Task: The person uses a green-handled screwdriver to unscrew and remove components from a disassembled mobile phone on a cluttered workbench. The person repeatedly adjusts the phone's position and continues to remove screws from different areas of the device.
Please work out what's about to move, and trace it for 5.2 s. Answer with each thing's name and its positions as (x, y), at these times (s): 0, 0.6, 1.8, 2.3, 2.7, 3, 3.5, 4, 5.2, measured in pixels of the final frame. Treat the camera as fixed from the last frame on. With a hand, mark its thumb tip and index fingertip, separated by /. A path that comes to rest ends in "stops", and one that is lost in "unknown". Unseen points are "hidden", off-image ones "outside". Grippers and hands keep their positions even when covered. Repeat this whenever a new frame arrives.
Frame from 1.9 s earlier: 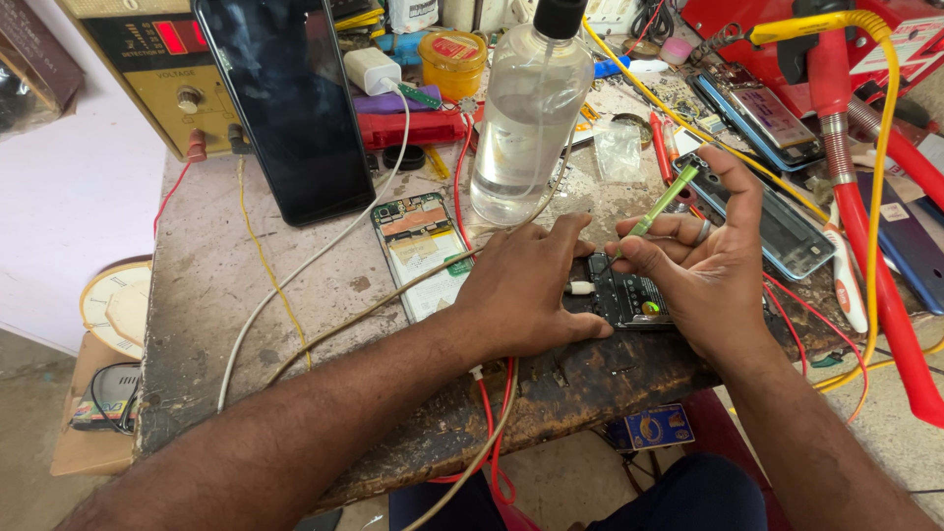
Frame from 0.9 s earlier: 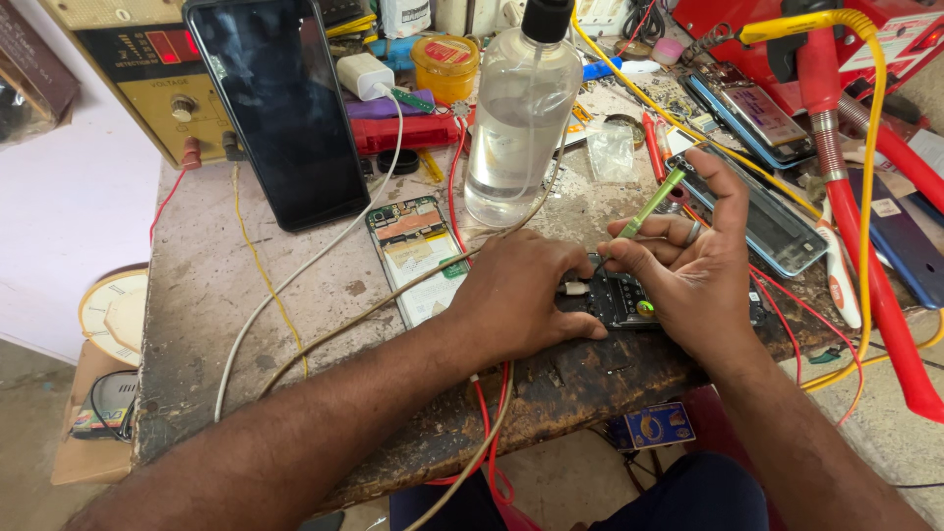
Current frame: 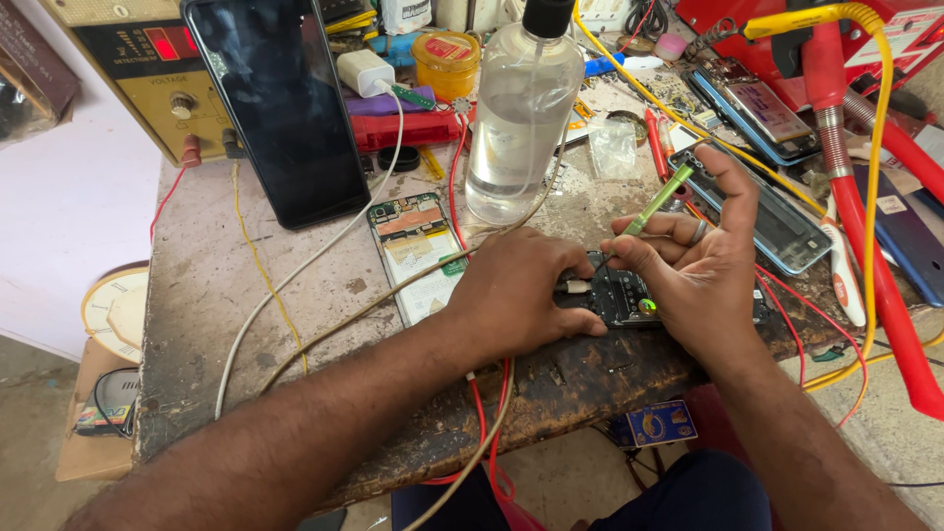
green-handled screwdriver: (653, 207) (655, 208) (645, 212) (649, 210) (648, 216) (646, 216) (636, 215) (636, 212) (635, 228)
left hand: (600, 337)/(581, 280) (596, 332)/(587, 274) (594, 330)/(584, 271) (594, 329)/(581, 270) (594, 335)/(583, 272) (593, 334)/(585, 273) (591, 329)/(582, 273) (595, 328)/(574, 260) (600, 326)/(568, 233)
right hand: (620, 244)/(696, 158) (622, 245)/(698, 159) (618, 248)/(688, 167) (617, 246)/(693, 163) (620, 249)/(693, 172) (617, 252)/(690, 170) (616, 252)/(676, 165) (612, 252)/(661, 166) (607, 259)/(665, 195)

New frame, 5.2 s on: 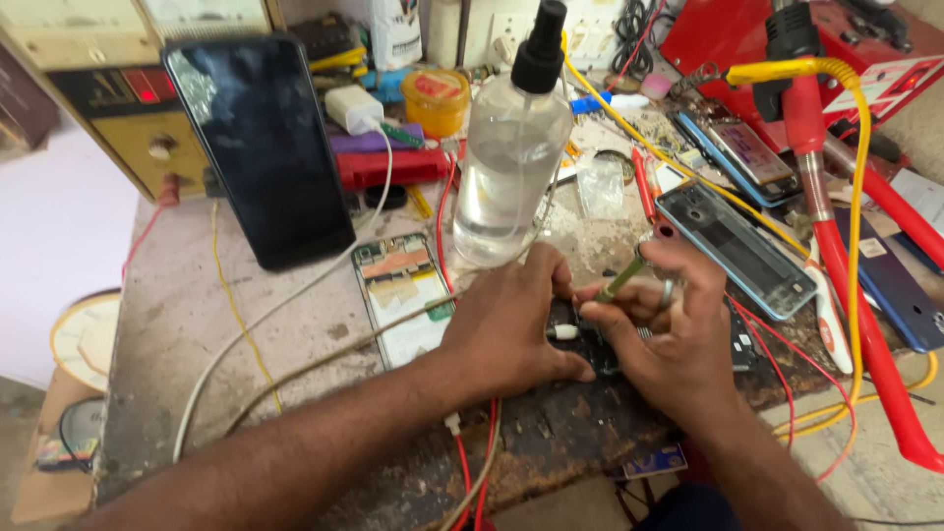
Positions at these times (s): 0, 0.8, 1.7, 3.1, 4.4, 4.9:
green-handled screwdriver: (621, 279) (670, 178) (650, 228) (639, 238) stops
right hand: (594, 309)/(650, 248) (645, 199)/(700, 140) (619, 256)/(697, 187) (604, 268)/(676, 200) stops

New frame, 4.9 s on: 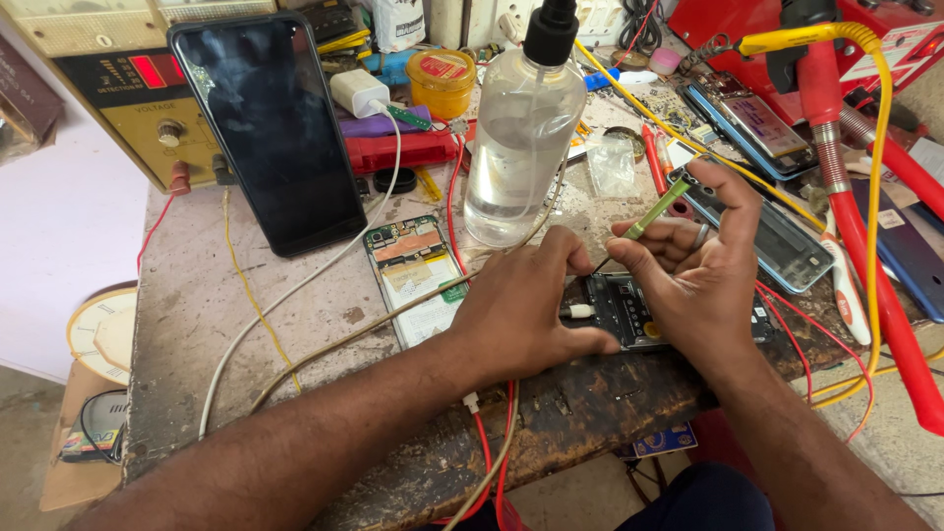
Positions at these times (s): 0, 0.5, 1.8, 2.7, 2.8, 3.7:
green-handled screwdriver: (652, 214) (669, 210) (742, 246) (723, 249) (725, 248) (733, 233)
left hand: (609, 342)/(573, 262) (591, 281)/(590, 273) (612, 224)/(608, 259) (606, 226)/(607, 264) (607, 227)/(607, 264) (620, 239)/(620, 267)
right hand: (617, 246)/(690, 175) (630, 238)/(716, 171) (683, 255)/(831, 249) (665, 259)/(796, 245) (668, 257)/(801, 247) (674, 248)/(814, 214)

